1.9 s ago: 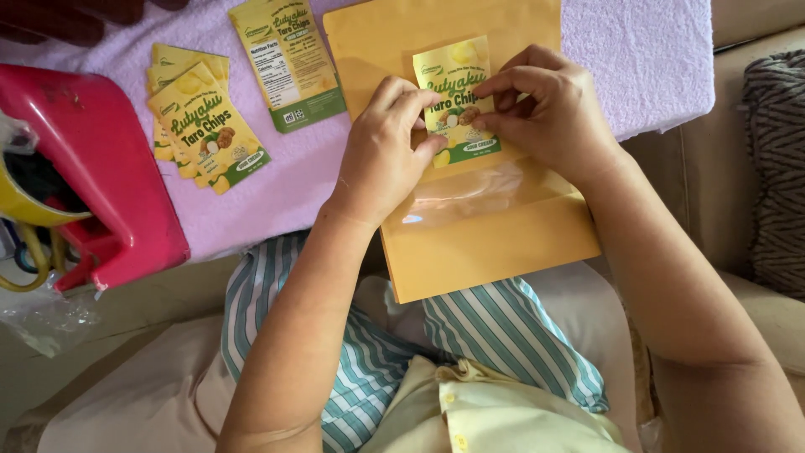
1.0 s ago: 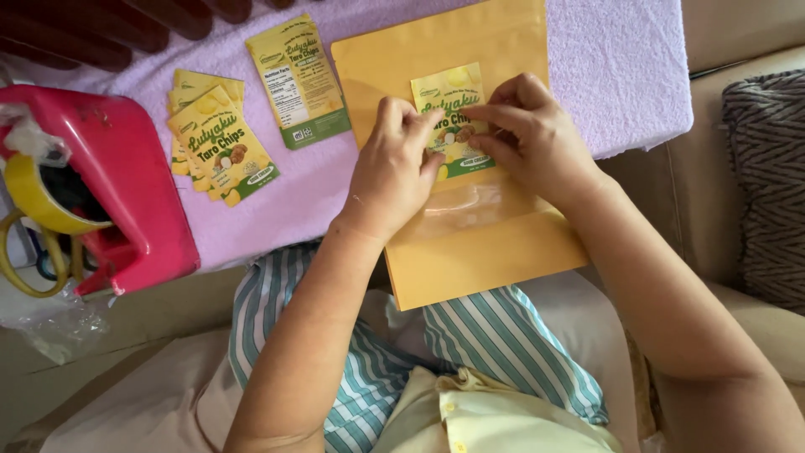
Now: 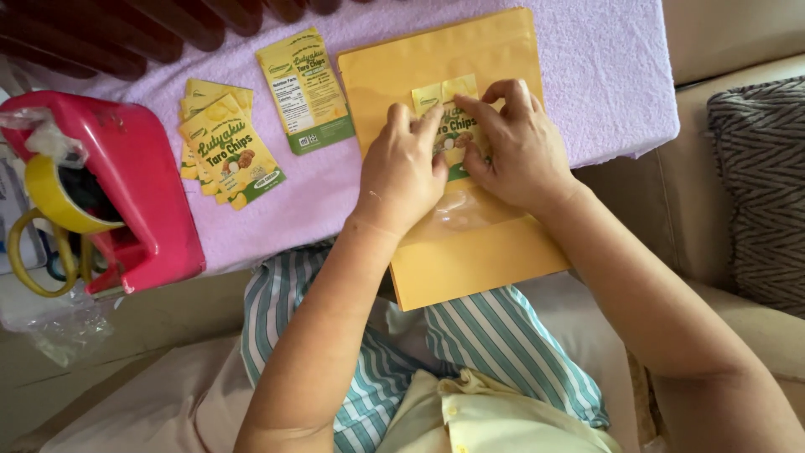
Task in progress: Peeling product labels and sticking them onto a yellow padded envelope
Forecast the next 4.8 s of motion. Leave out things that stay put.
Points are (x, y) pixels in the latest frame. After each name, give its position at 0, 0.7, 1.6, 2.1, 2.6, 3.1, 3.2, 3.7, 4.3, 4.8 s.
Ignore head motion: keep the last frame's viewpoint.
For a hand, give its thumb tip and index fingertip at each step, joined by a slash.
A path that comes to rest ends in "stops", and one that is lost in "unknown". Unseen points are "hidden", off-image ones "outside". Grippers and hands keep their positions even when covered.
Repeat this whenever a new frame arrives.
taro chips front label: (453, 128) (452, 129) (458, 126) (451, 115) (442, 103) (429, 104) (429, 102) (441, 115) (449, 134) (453, 132)
yellow label backing paper: hidden hidden hidden hidden (460, 113) (422, 113) (419, 113) (461, 123) hidden hidden
left hand: (434, 155)/(441, 106) (406, 96)/(408, 96) (457, 183)/(458, 126) (437, 145)/(450, 119) (437, 122)/(439, 116) (416, 125)/(411, 130) (414, 127)/(411, 125) (438, 154)/(440, 138) (416, 129)/(415, 98) (431, 126)/(423, 89)
right hand: (472, 141)/(460, 97) (474, 139)/(465, 100) (511, 109)/(495, 86) (509, 93)/(492, 81) (490, 97)/(489, 77) (485, 96)/(487, 77) (485, 97)/(488, 77) (485, 65)/(482, 80) (461, 86)/(469, 92) (468, 87)/(473, 89)

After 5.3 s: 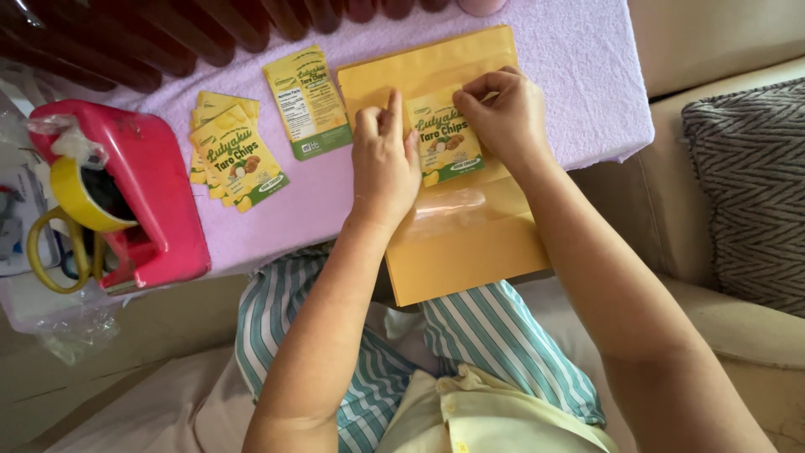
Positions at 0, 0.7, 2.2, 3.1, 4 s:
taro chips front label: (443, 136) (446, 138) (446, 133) (440, 111) (438, 136)
yellow label backing paper: hidden hidden hidden (441, 115) (405, 208)
left hand: (413, 133)/(395, 89) (434, 130)/(434, 93) (406, 143)/(403, 107) (422, 138)/(426, 142) (351, 211)/(352, 213)
right hand: (459, 96)/(463, 97) (456, 98)/(463, 96) (474, 84)/(473, 84) (483, 76)/(474, 78) (422, 176)/(428, 103)

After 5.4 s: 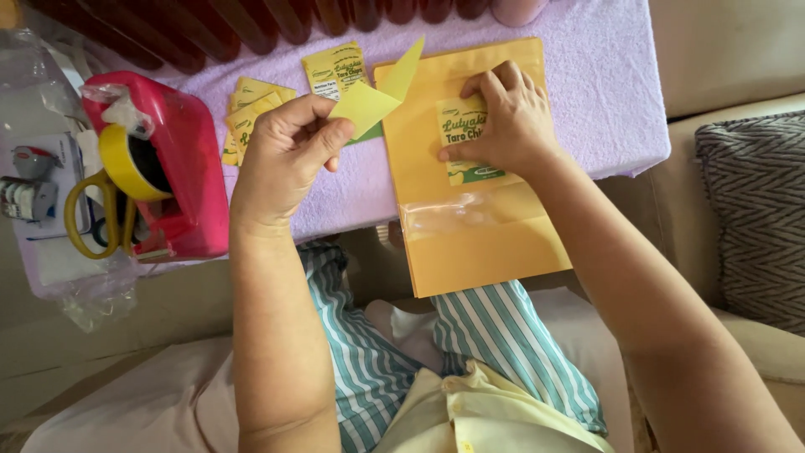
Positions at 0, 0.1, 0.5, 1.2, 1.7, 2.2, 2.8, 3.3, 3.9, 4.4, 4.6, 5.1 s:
yellow label backing paper: (380, 97) (380, 92) (397, 91) (219, 44) (32, 161) (76, 81) (78, 72) stops
nutrition facts back label: (336, 76) (336, 76) (336, 76) (336, 76) (336, 76) (336, 76) (336, 76) (336, 76) (344, 93) (337, 83) (344, 90) (341, 79)
left hand: (352, 125)/(344, 139) (355, 126)/(347, 137) (365, 124)/(357, 134) (215, 90)/(215, 70) (12, 200)/(41, 217) (45, 155)/(32, 90) (284, 155)/(263, 137) (326, 180)/(282, 138) (352, 117)/(307, 96) (314, 106)/(313, 117) (316, 107)/(316, 115) (317, 98)/(315, 107)
right hand: (445, 159)/(471, 97) (441, 152)/(471, 95) (449, 122)/(472, 96) (493, 134)/(473, 124) (492, 132)/(473, 121) (494, 134)/(475, 123) (492, 134)/(475, 124) (492, 134)/(477, 122) (441, 289)/(438, 228) (442, 298)/(436, 257) (452, 276)/(435, 260) (504, 256)/(486, 247)

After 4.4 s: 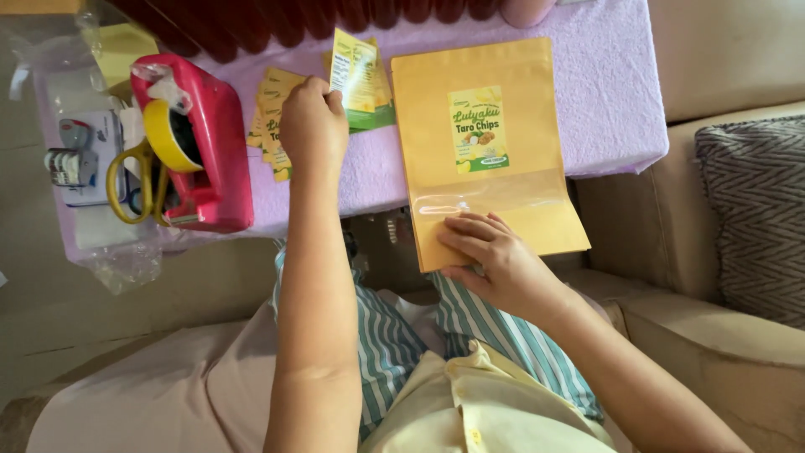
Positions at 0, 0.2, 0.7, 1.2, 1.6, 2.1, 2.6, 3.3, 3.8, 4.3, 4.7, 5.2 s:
yellow envelope pouch with window: (484, 151) (481, 150) (476, 147) (513, 134) (489, 163) (476, 163) stops
nutrition facts back label: (353, 73) (360, 79) (358, 68) (324, 39) (356, 52) (492, 127) (479, 158) (480, 158) (483, 145) stops
left hand: (331, 95)/(329, 105) (333, 95)/(332, 103) (334, 86)/(332, 94) (305, 69)/(304, 65) (341, 75)/(340, 70) (464, 147)/(457, 135) (447, 128)/(451, 124) (444, 138)/(446, 137) (445, 133)/(439, 140) (442, 137)/(439, 139) (449, 132)/(443, 138) (447, 126)/(444, 134)
right hand: (444, 274)/(440, 236) (454, 252)/(439, 238) (503, 231)/(487, 222) (629, 209)/(661, 173) (574, 251)/(598, 221) (498, 82)/(512, 52) (457, 132)/(468, 115) (449, 143)/(461, 128) (459, 139)/(461, 127) (461, 138)/(465, 128) (462, 138)/(465, 127) (464, 136)/(471, 126)

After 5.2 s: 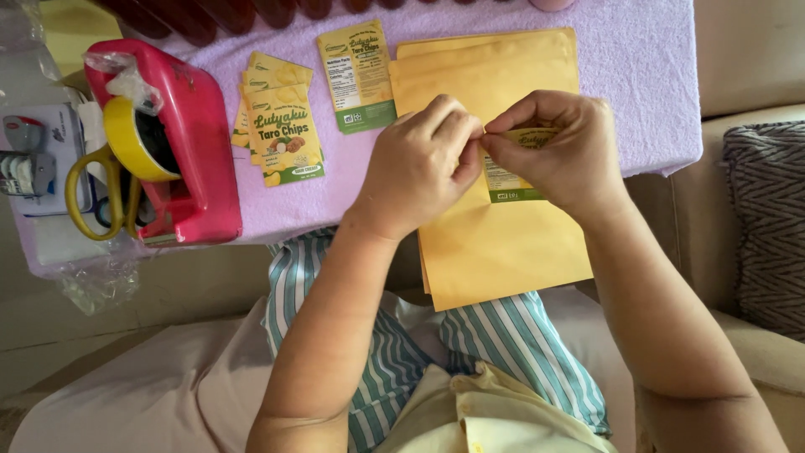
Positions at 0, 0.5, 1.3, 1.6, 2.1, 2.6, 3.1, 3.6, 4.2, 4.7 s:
nutrition facts back label: (516, 164) (517, 164) (527, 185) stops
left hand: (471, 135)/(468, 146) (467, 140)/(475, 143) (481, 159)/(484, 161) (479, 163)/(483, 165) (477, 163)/(481, 162) (471, 155)/(466, 160) (470, 160)/(470, 164) stops
right hand: (488, 145)/(497, 133) (487, 144)/(492, 132) (485, 168)/(498, 150) (488, 176)/(499, 154) (483, 171)/(495, 152) (480, 166)/(487, 151) (476, 176)/(487, 156) stops

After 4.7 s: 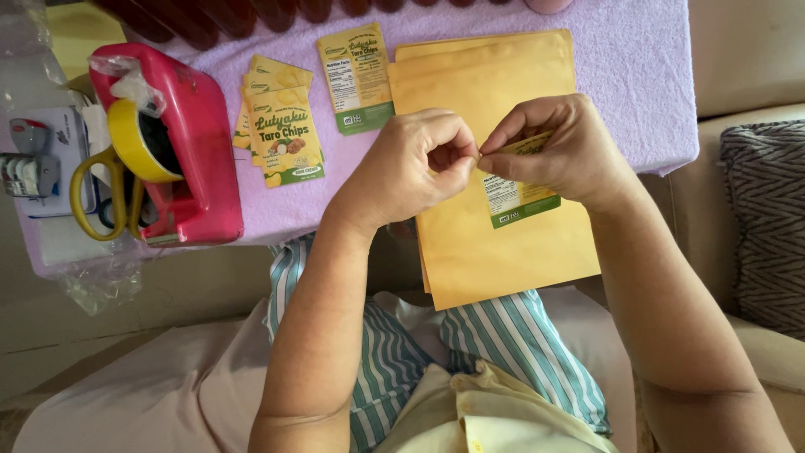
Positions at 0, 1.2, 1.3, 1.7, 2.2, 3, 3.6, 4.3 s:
nutrition facts back label: (519, 181) (473, 106) (477, 105) (485, 108) (508, 112) (507, 150) (495, 144) (491, 145)
left hand: (468, 163)/(466, 165) (471, 140)/(470, 145) (468, 139)/(464, 143) (485, 123)/(463, 126) (463, 116)/(454, 75) (488, 145)/(495, 134) (481, 142)/(472, 142) (467, 144)/(454, 128)
right hand: (473, 175)/(485, 155) (487, 133)/(492, 115) (489, 132)/(489, 122) (486, 141)/(488, 122) (519, 142)/(520, 124) (480, 143)/(498, 129) (490, 138)/(502, 139) (504, 131)/(519, 117)

